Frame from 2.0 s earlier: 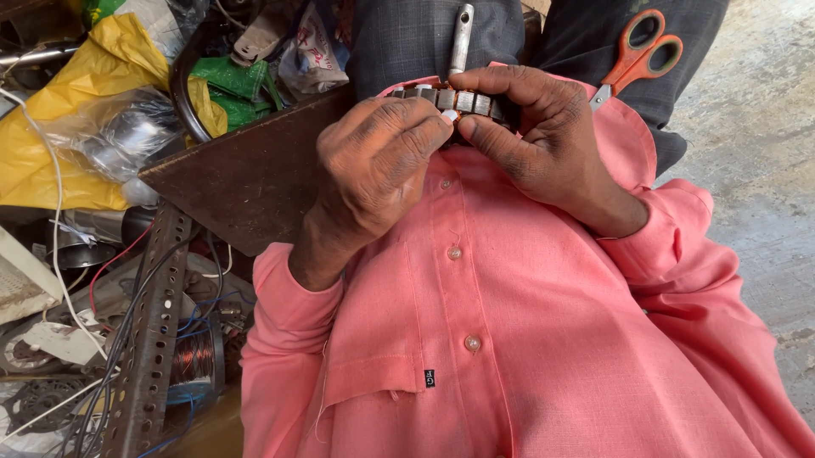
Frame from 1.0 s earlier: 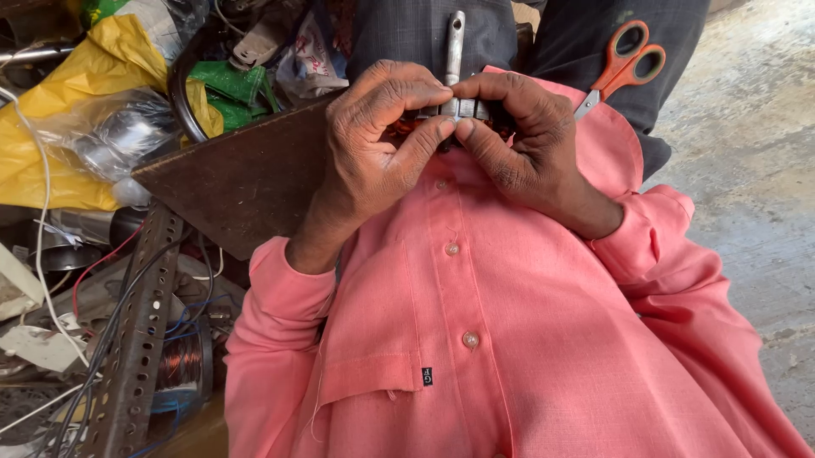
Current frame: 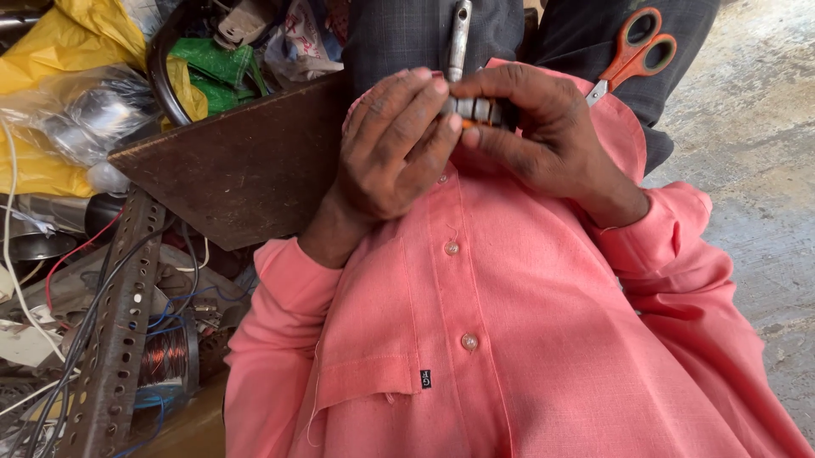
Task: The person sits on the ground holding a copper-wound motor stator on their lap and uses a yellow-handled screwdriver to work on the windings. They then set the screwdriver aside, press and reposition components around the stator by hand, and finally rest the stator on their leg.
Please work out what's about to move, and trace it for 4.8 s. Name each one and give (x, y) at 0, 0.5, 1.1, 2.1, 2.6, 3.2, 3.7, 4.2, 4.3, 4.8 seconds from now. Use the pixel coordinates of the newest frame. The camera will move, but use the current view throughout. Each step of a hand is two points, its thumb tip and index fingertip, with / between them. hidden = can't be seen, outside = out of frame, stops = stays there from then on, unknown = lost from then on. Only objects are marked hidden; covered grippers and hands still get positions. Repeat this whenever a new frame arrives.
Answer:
copper-wound motor stator with shaft: (461, 111) (451, 87) (439, 84) (441, 78) (443, 82) (438, 82) (437, 79) (439, 72) (448, 88) (457, 94)
left hand: (451, 130)/(460, 114) (430, 91)/(460, 78) (439, 109)/(466, 93) (435, 81)/(428, 61) (438, 93)/(434, 90) (418, 106)/(412, 98) (440, 116)/(401, 44) (477, 127)/(373, 9) (481, 136)/(392, 15) (447, 111)/(471, 91)
right hand: (469, 138)/(462, 93) (513, 71)/(483, 40) (480, 78)/(461, 51) (482, 79)/(466, 45) (480, 85)/(466, 46) (483, 83)/(466, 45) (485, 76)/(465, 46) (483, 102)/(476, 68) (488, 115)/(485, 73) (487, 131)/(483, 76)

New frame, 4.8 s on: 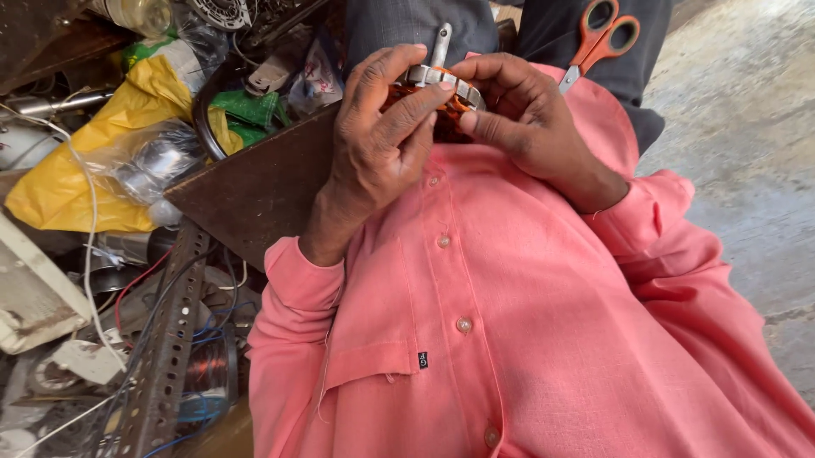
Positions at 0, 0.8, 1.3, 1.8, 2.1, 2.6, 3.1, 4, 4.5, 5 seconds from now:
copper-wound motor stator with shaft: (436, 92) (436, 91) (425, 104) (448, 85) (455, 92) (461, 96) (462, 97) (458, 97) (452, 99) (455, 93)
left hand: (431, 110)/(444, 85) (418, 107)/(428, 91) (405, 62)/(458, 50) (428, 99)/(429, 65) (447, 113)/(436, 82) (459, 116)/(441, 83) (462, 117)/(445, 84) (453, 115)/(440, 80) (447, 116)/(433, 89) (437, 114)/(424, 71)
right hand: (468, 121)/(458, 72) (459, 113)/(467, 87) (463, 128)/(475, 75) (455, 111)/(463, 22) (471, 114)/(468, 70) (481, 129)/(501, 65) (483, 155)/(481, 109) (488, 123)/(498, 64) (463, 121)/(460, 84) (471, 109)/(471, 82)

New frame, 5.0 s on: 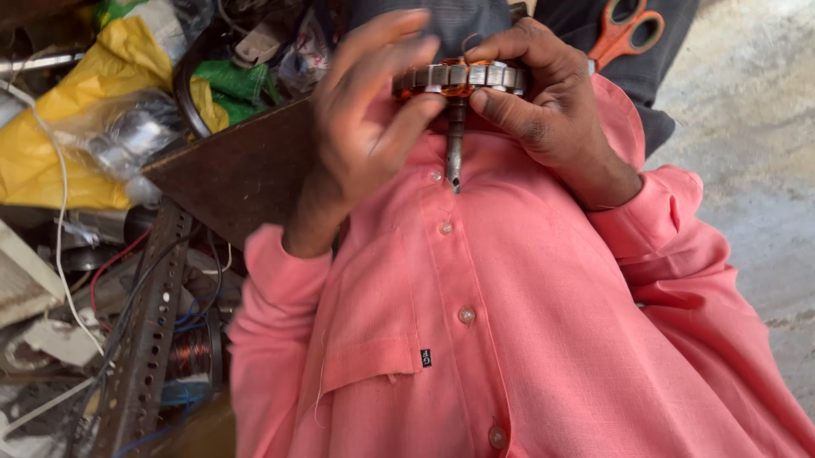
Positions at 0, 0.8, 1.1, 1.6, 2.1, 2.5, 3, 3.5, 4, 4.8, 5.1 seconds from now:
copper-wound motor stator with shaft: (458, 80) (465, 81) (466, 74) (452, 50) (461, 42) (460, 69) (482, 75) (484, 90) stops
small white insulation paper piece: hidden hidden hidden hidden hidden (403, 34) outside outside outside (556, 2) (551, 18)
left hand: (439, 103)/(428, 55) (453, 100)/(454, 96) (445, 95)/(457, 85) unknown
right hand: (475, 99)/(476, 69) (471, 101)/(472, 72) (474, 93)/(474, 66) (478, 46)/(473, 15) (485, 35)/(476, 1) (482, 78)/(482, 39) (466, 96)/(464, 58) (557, 10)/outside outside (564, 17)/outside (560, 27)/(558, 12)

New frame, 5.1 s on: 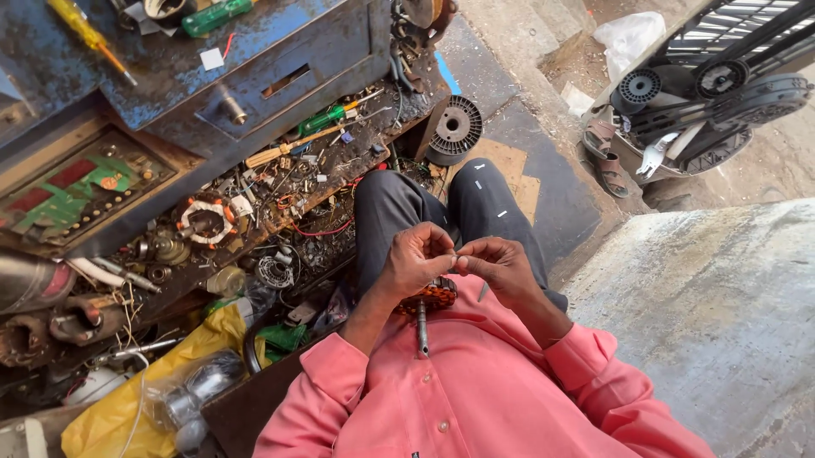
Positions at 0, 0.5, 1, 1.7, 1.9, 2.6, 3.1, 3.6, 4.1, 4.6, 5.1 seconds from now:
copper-wound motor stator with shaft: (427, 296) (427, 296) (427, 296) (427, 296) (426, 298) (412, 291) stops
small white insulation paper piece: (456, 258) (451, 249) (452, 260) (442, 243) (433, 241) (405, 295) (407, 299) (410, 295) stops
left hand: (453, 257)/(449, 247) (454, 252)/(444, 239) (452, 267)/(445, 248) (441, 240)/(445, 232) (431, 238)/(435, 229) (402, 302)/(399, 293) (398, 309)/(401, 303) (407, 303)/(406, 293) (418, 306)/(414, 293) (411, 301)/(402, 280) (414, 297)/(405, 284)
right hand: (464, 262)/(461, 256) (459, 252)/(455, 248) (458, 265)/(455, 258) (439, 282)/(440, 260) (422, 308)/(420, 281) (428, 302)/(420, 283) (427, 304)/(418, 286) (424, 305)/(421, 287) (425, 305)/(425, 289) (426, 303)/(424, 287) (426, 298)/(423, 285)

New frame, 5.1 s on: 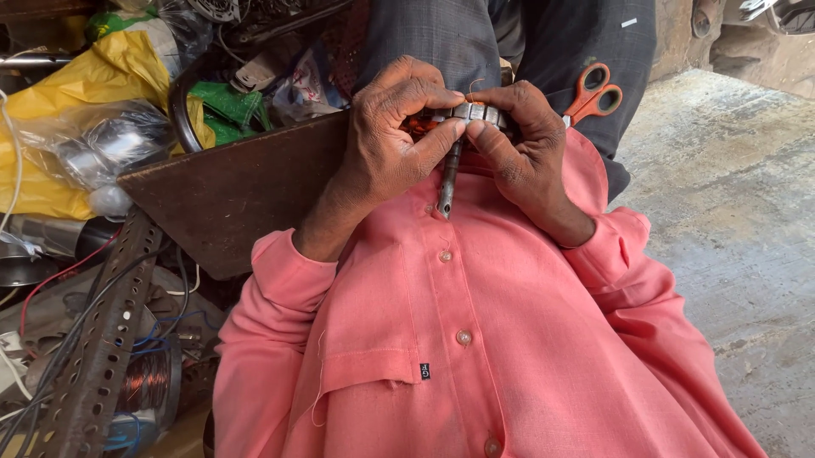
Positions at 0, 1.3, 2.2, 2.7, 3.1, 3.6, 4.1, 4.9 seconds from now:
copper-wound motor stator with shaft: (458, 120) (438, 100) (433, 94) (430, 93) (437, 96) (440, 113) (441, 114) (461, 108)
left hand: (460, 122)/(457, 99) (442, 133)/(432, 106) (445, 135)/(432, 106) (433, 139)/(419, 111) (429, 132)/(412, 60) (422, 81)/(413, 39) (415, 144)/(429, 103) (421, 141)/(432, 101)
right hand: (473, 126)/(475, 104) (449, 142)/(455, 98) (445, 151)/(451, 109) (438, 144)/(444, 102) (442, 143)/(469, 65) (436, 146)/(469, 65) (456, 161)/(455, 109) (509, 80)/(512, 64)

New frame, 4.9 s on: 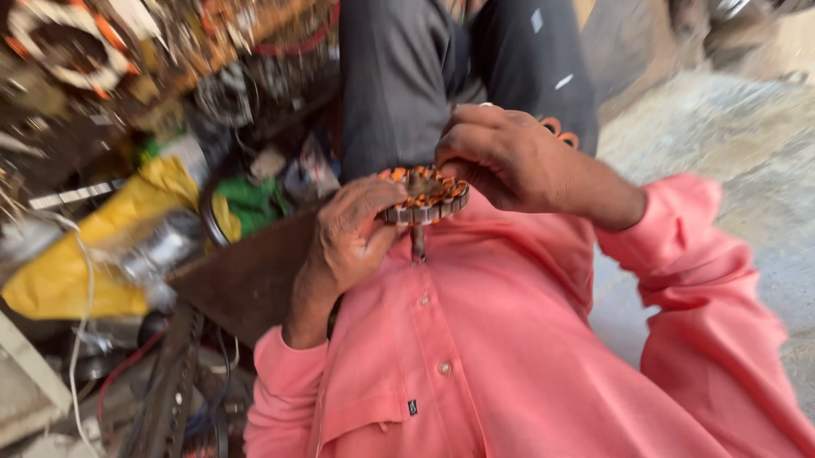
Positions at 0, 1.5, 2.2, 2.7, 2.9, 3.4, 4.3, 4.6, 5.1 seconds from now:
copper-wound motor stator with shaft: (422, 196) (487, 200) (662, 131) (650, 146) (616, 137) (577, 139) (555, 145) (521, 162) (462, 204)
orange-handled scissors: (556, 134) (556, 134) (552, 126) (481, 154) (375, 67) outside outside stops
left hand: (397, 223)/(396, 194) (467, 221)/(480, 202) (574, 174)/(589, 137) (536, 161)/(550, 129) (407, 77)/(400, 61) unknown
right hand: (452, 172)/(451, 161) (502, 198)/(480, 148) (739, 156)/(703, 99) (735, 162)/(690, 122) (699, 140)/(647, 111) (659, 128)/(598, 109) (640, 131)/(562, 122) (597, 150)/(536, 143) (525, 185)/(471, 183)

